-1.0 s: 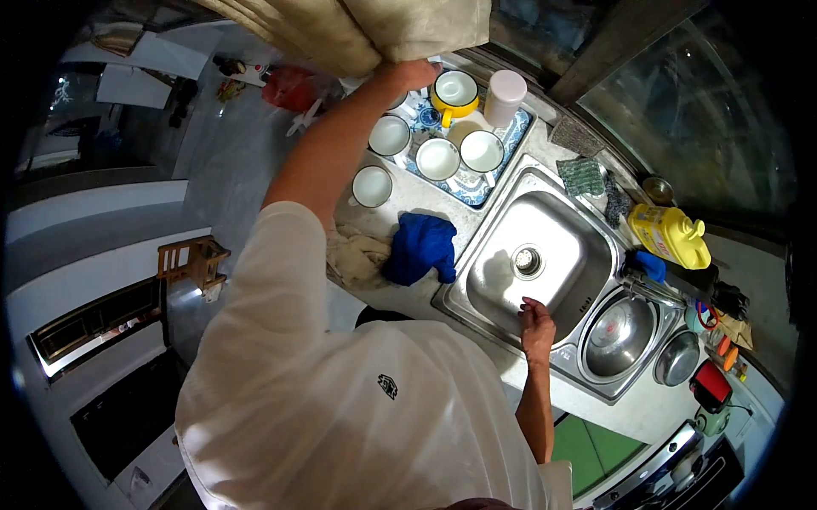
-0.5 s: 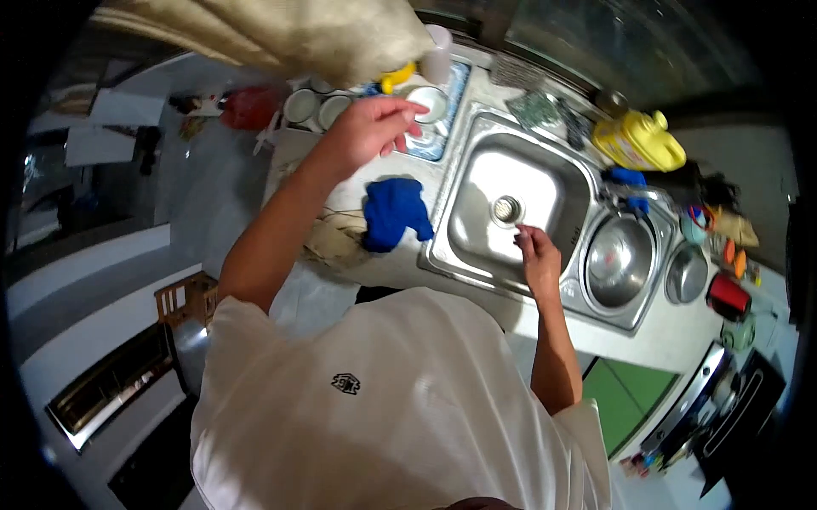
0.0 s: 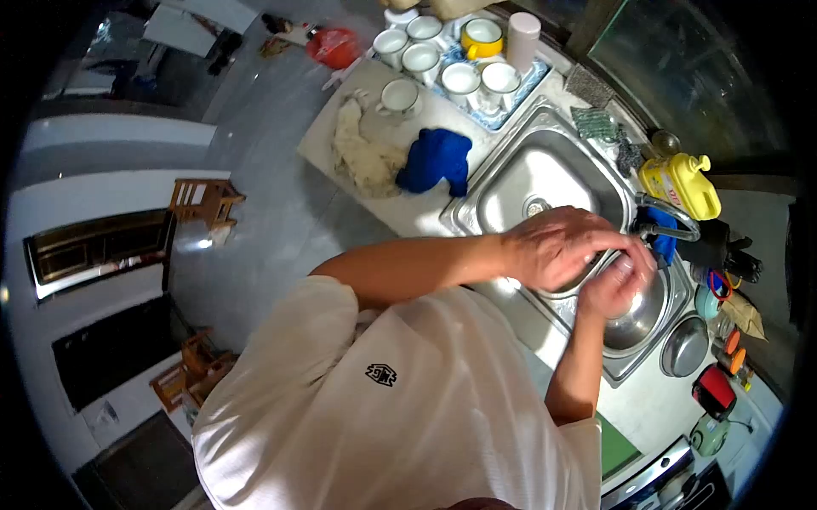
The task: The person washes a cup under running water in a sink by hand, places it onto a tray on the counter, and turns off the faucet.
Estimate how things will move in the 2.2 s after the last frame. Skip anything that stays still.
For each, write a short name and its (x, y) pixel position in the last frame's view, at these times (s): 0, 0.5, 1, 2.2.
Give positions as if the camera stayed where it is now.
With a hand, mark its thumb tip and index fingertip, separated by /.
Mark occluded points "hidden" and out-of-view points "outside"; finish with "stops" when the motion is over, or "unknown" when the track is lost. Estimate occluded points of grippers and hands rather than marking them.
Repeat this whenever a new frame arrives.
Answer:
left hand: (582, 253)/(604, 228) (459, 234)/(463, 222) (386, 222)/(393, 212) (430, 323)/(441, 316)
right hand: (607, 237)/(611, 224) (559, 239)/(552, 232) (499, 243)/(497, 235) (480, 385)/(479, 377)

